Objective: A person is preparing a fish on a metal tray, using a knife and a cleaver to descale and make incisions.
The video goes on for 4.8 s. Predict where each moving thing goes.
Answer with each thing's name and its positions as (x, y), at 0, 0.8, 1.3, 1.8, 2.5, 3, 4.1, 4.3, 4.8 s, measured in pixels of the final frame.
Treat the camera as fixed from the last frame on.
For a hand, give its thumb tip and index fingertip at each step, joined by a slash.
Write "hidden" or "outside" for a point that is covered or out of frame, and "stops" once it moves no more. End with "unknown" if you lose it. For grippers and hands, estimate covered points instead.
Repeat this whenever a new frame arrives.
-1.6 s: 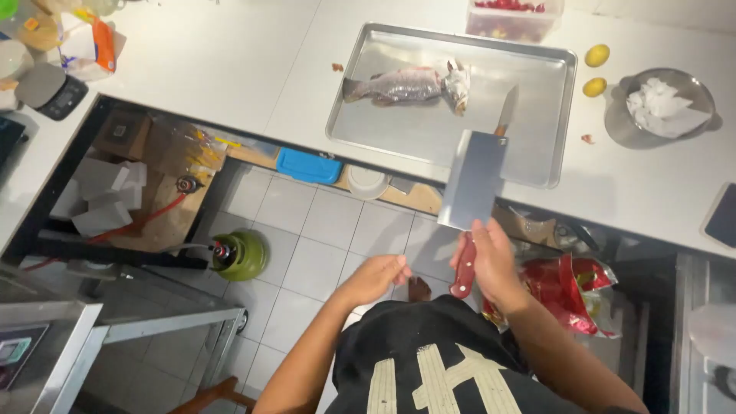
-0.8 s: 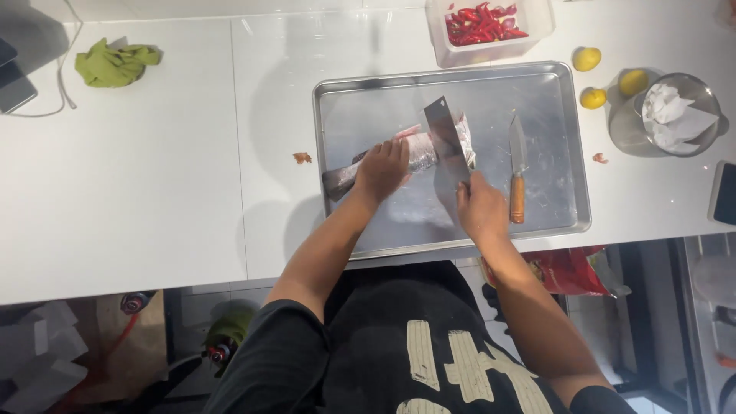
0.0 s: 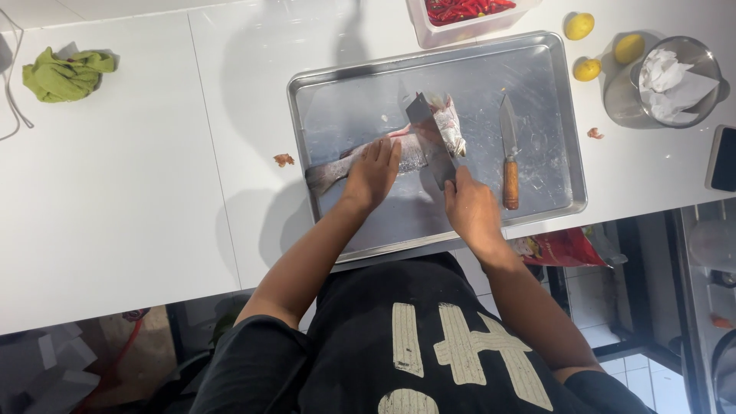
cleaver with red handle: (435, 147) (422, 147) (418, 133) (409, 105) (411, 105) (411, 135) (540, 158) stops
knife with wooden handle: (509, 152) (509, 152) (509, 152) (509, 152) (509, 152) (509, 152) (514, 146) (512, 149) (457, 162)
fish body: (374, 159) (374, 159) (376, 159) (365, 152) (365, 152) (365, 159) (364, 144) (364, 138) (363, 137)
left hand: (387, 171)/(397, 142) (409, 162)/(400, 151) (402, 142)/(396, 143) (542, 70)/outside (504, 79)/(526, 32) (414, 174)/(392, 129) (384, 151)/(382, 139) (387, 142)/(379, 132) (389, 136)/(382, 113)
right hand: (452, 182)/(454, 191) (438, 184)/(443, 187) (432, 171)/(441, 169) (433, 170)/(440, 168) (430, 170)/(437, 167) (425, 172)/(434, 174) (486, 184)/(525, 170) (502, 183)/(529, 175) (445, 195)/(451, 194)

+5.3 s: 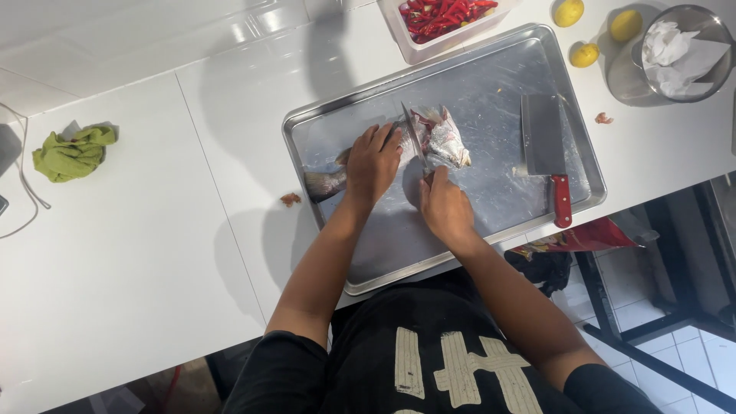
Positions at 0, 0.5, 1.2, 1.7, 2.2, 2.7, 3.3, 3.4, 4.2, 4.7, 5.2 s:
knife with wooden handle: (419, 147) (410, 143) (412, 139) (416, 157) (409, 134) (415, 169) (419, 152) (415, 153) (409, 153) (411, 153) (410, 158)
fish body: (368, 161) (370, 161) (372, 159) (371, 158) (370, 154) (369, 149) (370, 165) (369, 165) (368, 165) (372, 164) (373, 179)
left hand: (400, 147)/(399, 130) (402, 147)/(400, 130) (404, 145)/(401, 126) (405, 144)/(400, 124) (403, 138)/(397, 118) (400, 131)/(392, 114) (401, 159)/(396, 140) (402, 159)/(395, 139) (402, 155)/(396, 137) (403, 152)/(398, 135) (383, 184)/(381, 185)
right hand: (426, 182)/(435, 185) (419, 184)/(430, 186) (421, 177)/(436, 177) (425, 192)/(443, 190) (411, 167)/(429, 173) (418, 204)/(431, 212) (419, 186)/(434, 198) (417, 187)/(433, 197) (412, 180)/(432, 182) (414, 182)/(434, 174) (408, 193)/(423, 184)

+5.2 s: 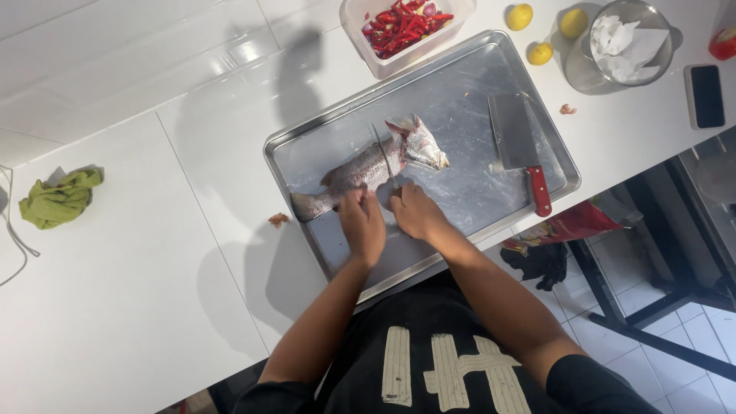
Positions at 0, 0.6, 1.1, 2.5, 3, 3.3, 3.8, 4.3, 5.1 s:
cleaver with red handle: (519, 147) (526, 140) (397, 153) (392, 142) (386, 147) (382, 160) (381, 143) (381, 147) (386, 143)
knife with wooden handle: (388, 163) (391, 175) (396, 185) (396, 190) (395, 191) (397, 194) (395, 190) (394, 189) (400, 195)
left hand: (366, 192)/(365, 194) (399, 200)/(401, 213) (407, 210)/(407, 225) (411, 212)/(415, 226) (410, 214)/(413, 228) (409, 213)/(413, 228) (410, 215)/(414, 229) (409, 213)/(413, 228) (413, 211)/(417, 227)
right hand: (391, 198)/(406, 188) (549, 179)/(559, 174) (442, 172)/(445, 160) (436, 165)/(451, 163) (428, 170)/(439, 162) (430, 179)/(445, 172) (427, 151)/(444, 145) (425, 151)/(435, 136) (430, 152)/(445, 143)

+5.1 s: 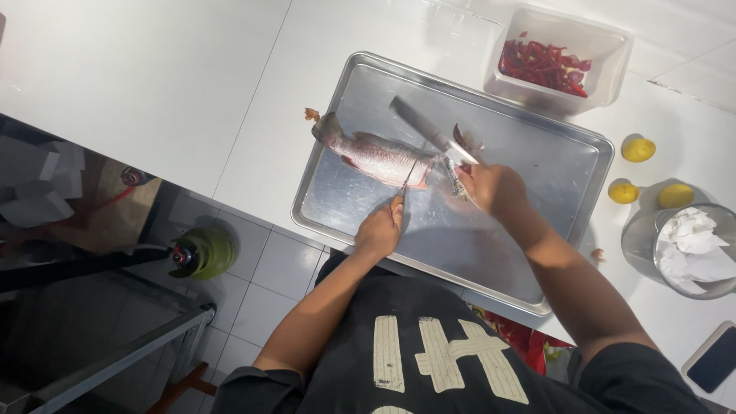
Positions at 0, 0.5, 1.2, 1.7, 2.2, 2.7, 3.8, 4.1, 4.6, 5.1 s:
cleaver with red handle: (437, 138) (523, 207) (521, 199) stops
knife with wooden handle: (407, 181) (411, 181) (420, 178) (416, 180) (422, 171) (420, 168) (424, 152) (424, 155) (447, 187) (449, 182)
fish body: (376, 156) (376, 156) (381, 156) (385, 158) (384, 155) (380, 148) (394, 133) (391, 134) (378, 138) (366, 163)
cut slice of fish: hidden hidden hidden hidden hidden (433, 152) (433, 152) (433, 152) (433, 152) (409, 195)
left hand: (404, 199)/(396, 217) (408, 218)/(395, 224) (395, 187)/(405, 144) (397, 186)/(418, 150) (393, 182)/(416, 146) (391, 164)/(405, 143) (400, 150)/(406, 137) (400, 151)/(402, 138) (386, 154)/(400, 137) (377, 172)/(395, 159)
right hand: (460, 174)/(477, 180) (527, 244)/(541, 245) (410, 205)/(412, 205) (400, 203)/(404, 214) (412, 195)/(411, 205) (403, 192)/(409, 207) (406, 178)/(411, 193) (406, 183)/(412, 197) (429, 215)/(438, 223) (415, 181)/(419, 181)

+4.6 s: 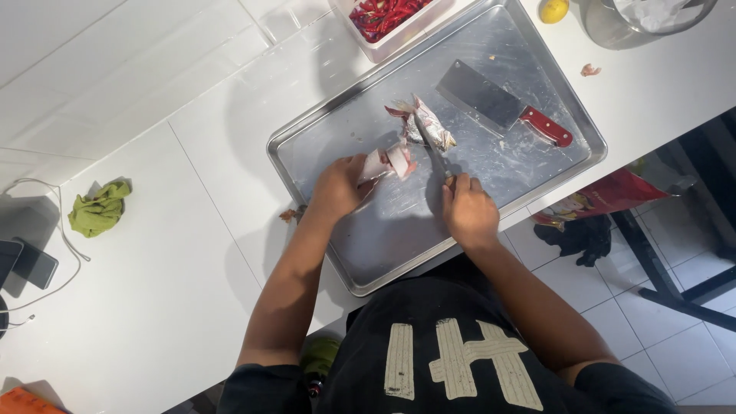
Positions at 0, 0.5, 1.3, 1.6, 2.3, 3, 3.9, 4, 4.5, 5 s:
cleaver with red handle: (498, 103) (498, 103) (498, 103) (498, 103) (498, 103) (498, 103) (498, 103) (498, 103) (485, 106) (436, 147)
fish body: (351, 181) (364, 210) (361, 246) (358, 239) (365, 229) (409, 196) (383, 204) (374, 192) (367, 189) (362, 196)
cut slice of fish: (400, 161) (423, 203) (435, 233) (416, 222) (418, 207) (474, 139) (488, 31) (482, 31) (496, 25) (496, 25)
left hand: (370, 186)/(364, 164) (378, 206)/(381, 185) (376, 276)/(383, 255) (361, 253)/(370, 234) (372, 238)/(384, 192) (414, 186)/(416, 167) (390, 217)/(376, 186) (367, 188)/(376, 171) (402, 207)/(374, 169) (393, 188)/(370, 164)
right hand: (447, 189)/(459, 188) (412, 185)/(413, 180) (437, 235)/(422, 240) (411, 234)/(403, 220) (417, 216)/(406, 208) (472, 151)/(472, 156) (491, 43)/(489, 22) (482, 39)/(487, 16) (519, 134)/(529, 112) (459, 188)/(470, 191)

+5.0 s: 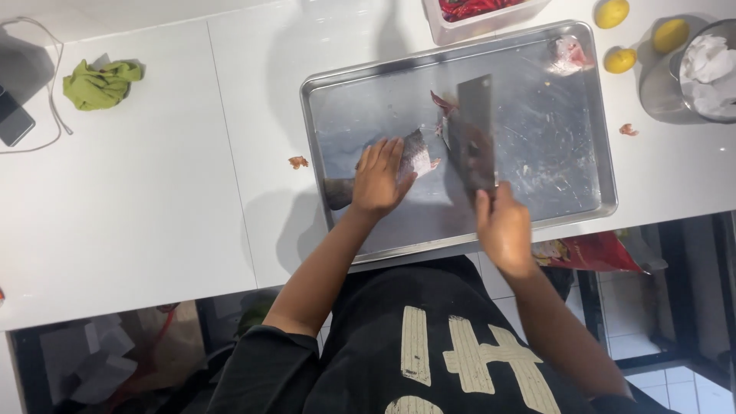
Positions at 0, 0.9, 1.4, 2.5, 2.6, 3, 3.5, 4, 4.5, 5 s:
cleaver with red handle: (476, 147) (532, 134) stops
knife with wooden handle: (471, 161) (471, 161) (457, 166) (422, 172) (422, 172) (421, 171) (421, 165) (419, 151) (423, 166) (420, 168)
fish body: (383, 170) (383, 165) (382, 160) (380, 161) (380, 160) (380, 162) (380, 162) (377, 165) (379, 163) (377, 143)
left hand: (416, 173)/(401, 142) (417, 168)/(404, 141) (405, 152)/(398, 138) (410, 146)/(408, 136) (411, 146)/(409, 137) (409, 147)/(408, 138) (410, 148)/(409, 140) (416, 148)/(410, 144) (414, 147)/(410, 145) (408, 127)/(401, 131)
right hand: (484, 194)/(492, 201) (520, 163)/(541, 161) (459, 192)/(459, 196) (420, 197)/(433, 205) (419, 198)/(432, 205) (419, 199)/(431, 205) (420, 195)/(433, 203) (423, 179)/(435, 187) (422, 198)/(435, 208) (418, 197)/(428, 205)

